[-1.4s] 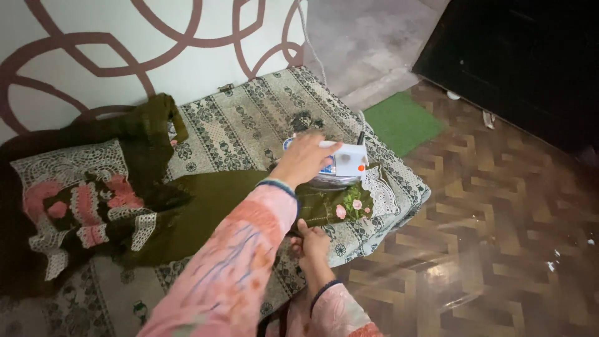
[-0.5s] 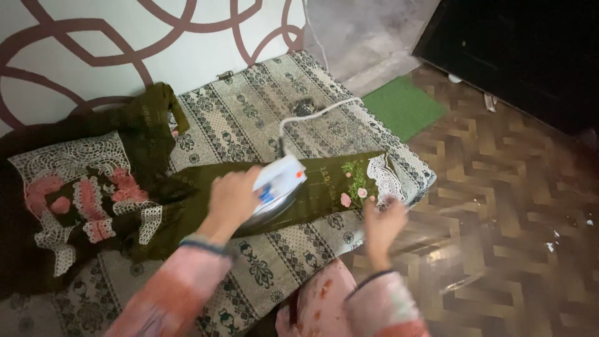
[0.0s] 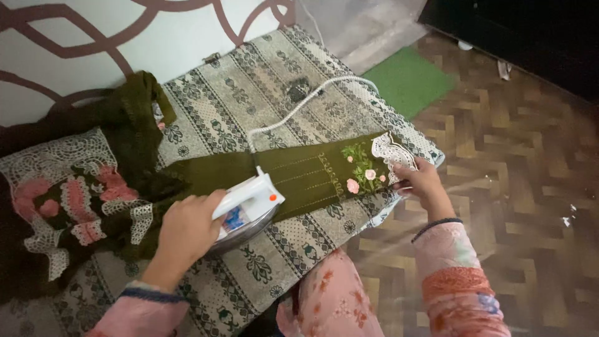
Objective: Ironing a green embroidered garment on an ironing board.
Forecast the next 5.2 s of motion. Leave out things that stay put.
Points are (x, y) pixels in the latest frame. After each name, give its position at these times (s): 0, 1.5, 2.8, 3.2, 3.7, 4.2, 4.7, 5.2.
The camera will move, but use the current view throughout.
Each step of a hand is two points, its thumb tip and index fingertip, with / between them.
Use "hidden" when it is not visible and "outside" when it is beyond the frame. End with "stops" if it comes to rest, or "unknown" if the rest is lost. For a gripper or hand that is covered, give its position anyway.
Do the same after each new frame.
white electric iron: (240, 213) (371, 166) (249, 157) (241, 100) (256, 98) stops
green embroidered tunic: (112, 192) (158, 169) (83, 191) (83, 191) (94, 186) outside (22, 152) (80, 205)
left hand: (226, 216)/(226, 196) (364, 178)/(372, 157) (205, 223)/(181, 203) (211, 226)/(189, 204) (157, 224)/(135, 230) outside outside/(3, 73) (156, 178)/(163, 169)
right hand: (395, 168)/(400, 167) (421, 162)/(417, 168) (233, 159)/(254, 135) (224, 104)/(239, 71) (256, 229)/(256, 181) (271, 183)/(250, 176) (361, 150)/(358, 132) (387, 167)/(383, 152)

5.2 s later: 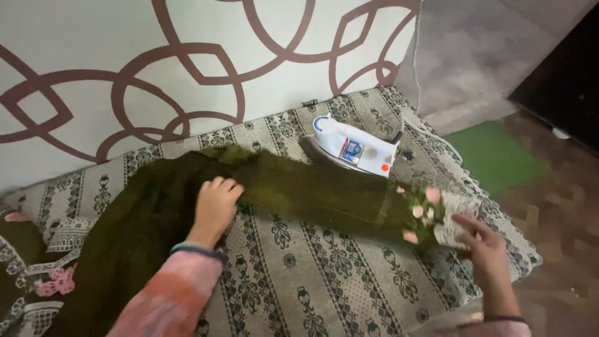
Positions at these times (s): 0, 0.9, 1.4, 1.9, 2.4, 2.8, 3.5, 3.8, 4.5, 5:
white electric iron: (351, 151) (351, 151) (342, 146) (306, 234) (313, 212) (332, 231) (285, 174) (287, 201) (294, 211) (283, 153)
green embroidered tunic: (173, 211) (171, 220) (170, 228) (154, 248) (154, 248) (161, 229) (161, 235) (157, 224) stops
left hand: (232, 197)/(240, 190) (237, 152)/(239, 148) (250, 236)/(250, 221) (248, 228)/(248, 219) (253, 228)/(250, 216) (259, 145)/(242, 132) (244, 151)/(238, 139) (250, 164)/(239, 152) (242, 165)/(224, 154) (241, 163)/(223, 154)
right hand: (460, 237)/(457, 220) (404, 233)/(427, 203) (337, 139)/(343, 117) (296, 217)/(319, 207) (300, 187)/(318, 185) (321, 218)/(334, 208) (273, 143)/(286, 161) (283, 168)/(292, 186) (289, 183)/(308, 212) (275, 121)/(288, 147)

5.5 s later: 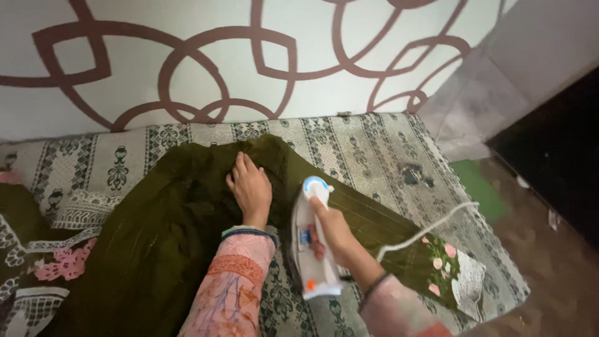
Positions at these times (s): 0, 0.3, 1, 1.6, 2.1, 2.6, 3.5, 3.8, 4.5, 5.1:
white electric iron: (313, 239) (303, 215) (368, 219) (472, 280) (476, 302) (450, 294) (432, 286) (463, 283) (370, 186) (484, 279)
green embroidered tunic: (168, 229) (168, 229) (261, 199) (232, 200) stops
left hand: (261, 169)/(244, 154) (290, 187)/(294, 165) (385, 223)/(370, 208) (494, 284)/(492, 276) (311, 218)/(299, 190) (311, 220)/(300, 194) (302, 219)/(289, 190) (304, 218)/(291, 190) (304, 220)/(290, 194) (300, 220)/(286, 195)
right hand: (315, 199)/(315, 230) (313, 185)/(311, 190) (461, 294)/(493, 292) (527, 289)/(531, 260) (501, 311)/(486, 288) (467, 297)/(468, 283) (449, 288)/(433, 260) (480, 282)/(477, 268) (375, 173)/(377, 163) (503, 287)/(502, 272)

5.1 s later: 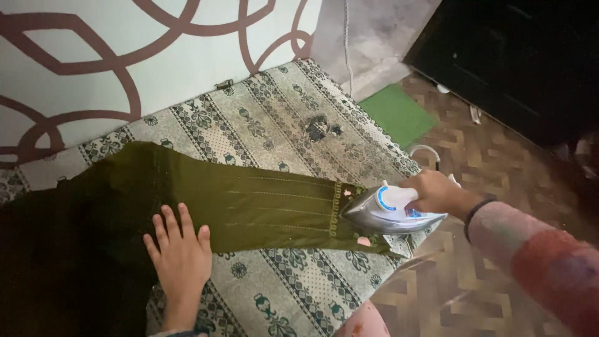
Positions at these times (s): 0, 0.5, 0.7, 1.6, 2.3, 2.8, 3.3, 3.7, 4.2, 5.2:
white electric iron: (393, 210) (311, 184) (272, 167) (286, 172) (406, 228) (368, 193) (399, 227) (384, 213) (347, 197) (285, 213)
right hand: (409, 210)/(405, 197) (317, 177)/(313, 166) (273, 156)/(273, 149) (287, 158)/(297, 157) (421, 229)/(409, 211) (370, 180)/(371, 175) (410, 227)/(401, 211) (390, 208)/(388, 197) (354, 191)/(353, 185) (288, 201)/(288, 198)

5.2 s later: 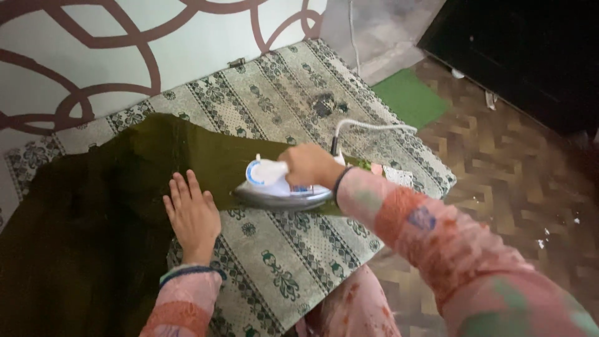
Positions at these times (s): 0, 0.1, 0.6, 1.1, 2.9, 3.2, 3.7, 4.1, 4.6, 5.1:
white electric iron: (285, 186) (297, 182) (376, 153) (353, 110) hidden hidden (362, 166) stops
green embroidered tunic: (117, 211) (117, 211) (117, 211) (117, 211) (295, 39) outside (72, 236) (117, 231) (151, 227) (171, 226)
right hand: (290, 176)/(290, 173) (305, 175)/(302, 168) (387, 142)/(382, 129) (353, 95)/(358, 76) outside outside (196, 283)/(207, 239) (285, 187)/(321, 171) (291, 214)/(294, 193) (306, 209)/(311, 191)

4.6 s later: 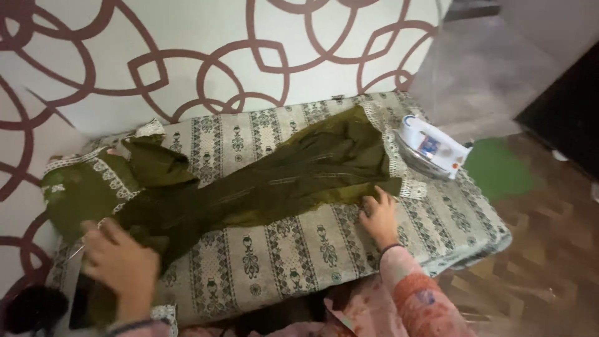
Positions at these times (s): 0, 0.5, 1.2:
green embroidered tunic: (257, 192) (269, 196) (270, 191)
left hand: (145, 246)/(115, 228) (159, 256)/(151, 236) (90, 233)/(80, 211)
right hand: (362, 213)/(368, 194) (377, 210)/(384, 195) (418, 222)/(413, 218)

